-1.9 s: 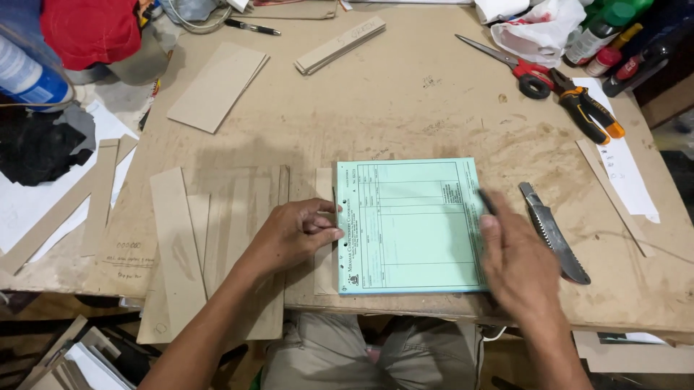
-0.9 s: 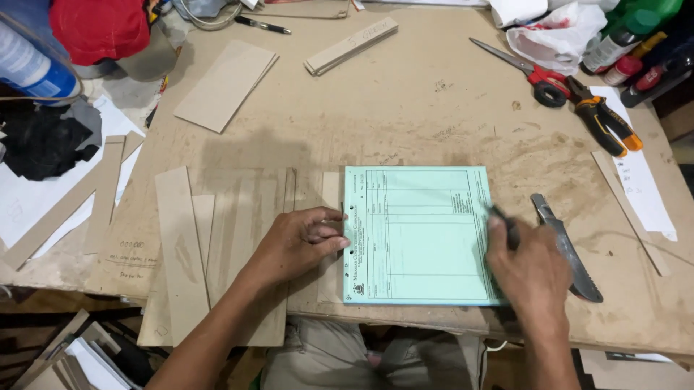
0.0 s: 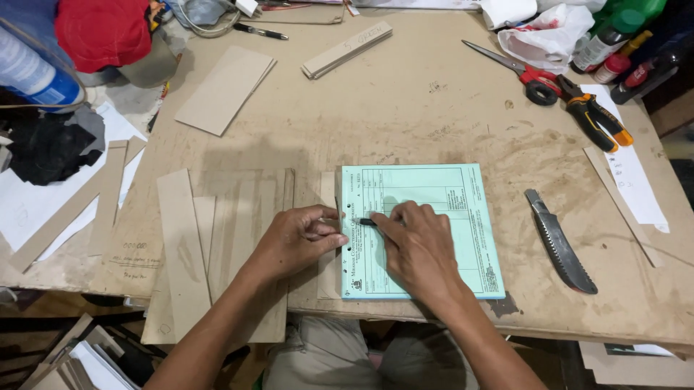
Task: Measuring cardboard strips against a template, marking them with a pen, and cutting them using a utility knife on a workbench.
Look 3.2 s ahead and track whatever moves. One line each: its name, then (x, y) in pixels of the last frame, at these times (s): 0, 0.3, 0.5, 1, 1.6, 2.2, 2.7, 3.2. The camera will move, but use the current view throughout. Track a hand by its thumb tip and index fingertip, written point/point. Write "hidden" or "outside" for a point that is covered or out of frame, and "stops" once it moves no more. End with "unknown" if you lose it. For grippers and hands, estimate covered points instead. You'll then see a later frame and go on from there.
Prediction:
black-capped marker pen: (370, 222) (361, 220) (360, 220) (360, 229) (358, 218) (470, 200) (597, 225) (601, 247)
narrow cardboard strip with pen marks: (338, 220) (338, 219) (338, 219) (337, 217) (337, 217) (304, 201) (322, 223) (396, 292)
left hand: (341, 240)/(343, 215) (341, 240)/(343, 215) (341, 241)/(343, 215) (340, 239)/(344, 217) (340, 241)/(344, 218) (332, 244)/(336, 226) (333, 288)/(359, 271) (374, 279)/(385, 289)
right hand: (390, 233)/(373, 226) (381, 231)/(364, 221) (381, 231)/(363, 221) (380, 240)/(363, 231) (381, 231)/(362, 224) (479, 228)/(462, 211) (584, 230)/(606, 208) (407, 304)/(390, 261)

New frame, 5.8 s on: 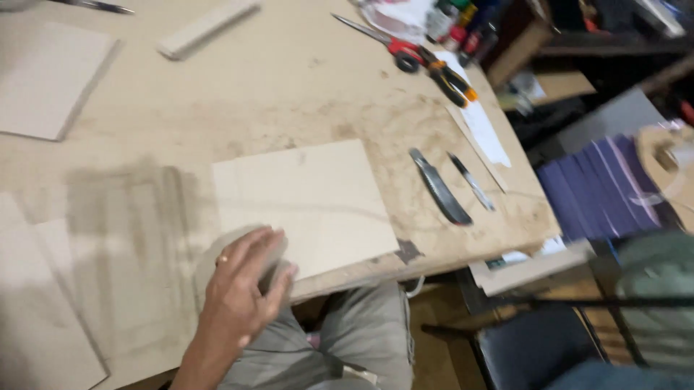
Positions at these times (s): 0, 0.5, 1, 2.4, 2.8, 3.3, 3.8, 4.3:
narrow cardboard strip with pen marks: hidden hidden (470, 279) (321, 266) (342, 276) (371, 237) (395, 221) (367, 232)
wide long cardboard strip: (38, 298) (38, 298) (38, 298) (279, 204) (281, 212) (212, 219) (237, 225) (225, 200)
short plain cardboard strip: (60, 265) (60, 265) (60, 265) (290, 209) (279, 221) (279, 221) (279, 221) (254, 221)
glue-stained cardboard board: (117, 271) (117, 271) (117, 271) (324, 209) (312, 207) (312, 207) (312, 207) (292, 202)
left hand: (291, 269)/(282, 236) (280, 293)/(266, 262) (77, 344)/outside (283, 277)/(274, 243) (285, 285)/(264, 249) (225, 275)/(240, 257) (234, 275)/(223, 266) (230, 257)/(218, 247)

